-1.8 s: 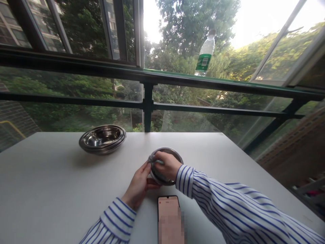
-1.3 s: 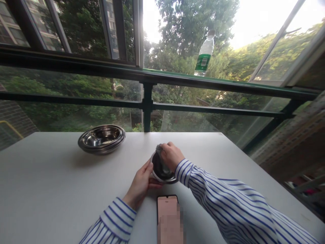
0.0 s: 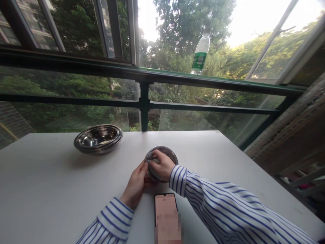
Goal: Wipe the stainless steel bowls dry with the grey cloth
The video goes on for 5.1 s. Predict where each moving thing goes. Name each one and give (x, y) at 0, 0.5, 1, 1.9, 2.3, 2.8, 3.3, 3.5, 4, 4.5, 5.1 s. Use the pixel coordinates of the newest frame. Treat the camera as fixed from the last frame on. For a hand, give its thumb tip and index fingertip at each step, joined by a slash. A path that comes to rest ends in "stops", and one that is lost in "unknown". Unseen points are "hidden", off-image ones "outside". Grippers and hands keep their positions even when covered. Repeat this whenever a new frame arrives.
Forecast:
grey cloth: (151, 158) (152, 167) (167, 151) (159, 157) (146, 157) (146, 157) (145, 169) (146, 169) (157, 172) (180, 165) (151, 145)
left hand: (151, 164)/(151, 157) (149, 162)/(148, 154) (150, 163)/(150, 155) (147, 163)/(150, 158) (149, 163)/(152, 160) (147, 161)/(153, 161) (143, 160)/(154, 162) (144, 161)/(154, 164) (149, 163)/(153, 159) stops
right hand: (151, 160)/(149, 158) (156, 173)/(152, 171) (169, 163)/(165, 163) (161, 161)/(155, 155) (149, 160)/(143, 157) (149, 160)/(145, 159) (152, 170)/(144, 169) (154, 172)/(145, 172) (162, 186)/(156, 187) (184, 174)/(176, 174) (152, 154)/(147, 154)

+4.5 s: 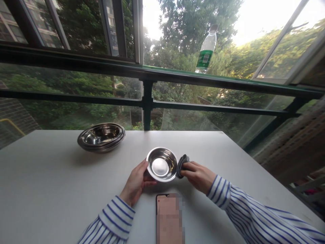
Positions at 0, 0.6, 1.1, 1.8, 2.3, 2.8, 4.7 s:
small stainless steel bowl: (162, 165) (163, 167) (163, 166) (161, 164) (163, 165) (161, 162) (166, 154)
grey cloth: (182, 165) (153, 145) (176, 152) (147, 166) (168, 147) (185, 164) (186, 182)
left hand: (150, 163)/(153, 159) (151, 163)/(155, 159) (151, 164)/(153, 158) (145, 159)/(158, 163) (149, 159)/(156, 161) (149, 159)/(153, 158) (150, 154)/(154, 152)
right hand: (187, 174)/(178, 175) (154, 153)/(150, 153) (177, 163)/(171, 161) (150, 169)/(146, 166) (168, 147)/(166, 148) (190, 173)/(180, 170) (179, 150)/(176, 152)

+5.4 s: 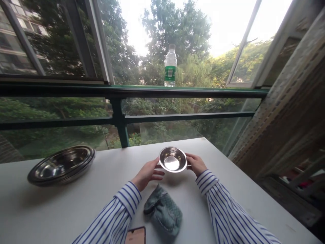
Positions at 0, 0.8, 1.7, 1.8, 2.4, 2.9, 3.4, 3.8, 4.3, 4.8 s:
left hand: (161, 158)/(164, 162) (162, 160)/(164, 165) (151, 197)/(154, 193) (146, 198)/(149, 195) (99, 202)/(103, 204) (46, 187)/(49, 183) (42, 183)/(48, 181) (45, 184)/(46, 180) (52, 185)/(47, 183) (57, 183)/(54, 180)
right hand: (185, 159)/(180, 155) (190, 156)/(188, 152) (175, 214)/(165, 188) (173, 216)/(166, 188) (142, 194)/(139, 180) (112, 168)/(114, 166) unknown

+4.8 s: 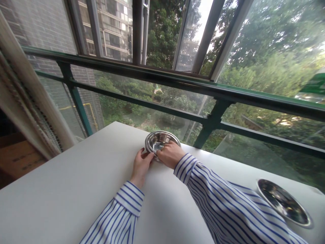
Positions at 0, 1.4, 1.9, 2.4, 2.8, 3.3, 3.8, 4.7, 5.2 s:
medium stainless steel bowl: (162, 145) (165, 142) (170, 147) (182, 156) (211, 180) (226, 196) (230, 199) (252, 210) (252, 210)
grey cloth: (252, 235) (252, 235) (252, 235) (252, 235) (252, 235) (252, 235) (252, 235) (263, 238) (289, 219)
left hand: (154, 152)/(147, 147) (144, 146)/(145, 142) (153, 151)/(154, 144) (162, 158)/(162, 151) (183, 172)/(183, 161) (195, 177)/(199, 174) (200, 179)/(201, 175) (203, 176)/(196, 167) (273, 214)/(242, 180)
right hand: (160, 156)/(162, 158) (168, 148)/(168, 149) (178, 166)/(175, 164) (211, 161)/(206, 152) (226, 167)/(217, 165) (235, 186)/(227, 183) (235, 195)/(227, 193) (268, 223)/(263, 225) outside/(315, 208)

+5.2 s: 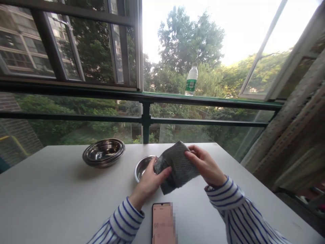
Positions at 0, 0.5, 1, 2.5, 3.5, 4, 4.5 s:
grey cloth: (176, 167) (161, 164) (152, 151) (152, 161) (165, 159) (161, 164) (161, 175)
left hand: (169, 168)/(163, 156) (155, 155)/(154, 146) (147, 148)/(147, 142) (147, 150)/(148, 150) (138, 155)/(135, 154) (142, 172)/(143, 169) (141, 172)/(142, 164)
right hand: (185, 152)/(184, 154) (166, 150)/(165, 142) (165, 144)/(165, 140) (160, 153)/(159, 150) (167, 156)/(166, 145) (171, 175)/(160, 164) (161, 190)/(154, 178)

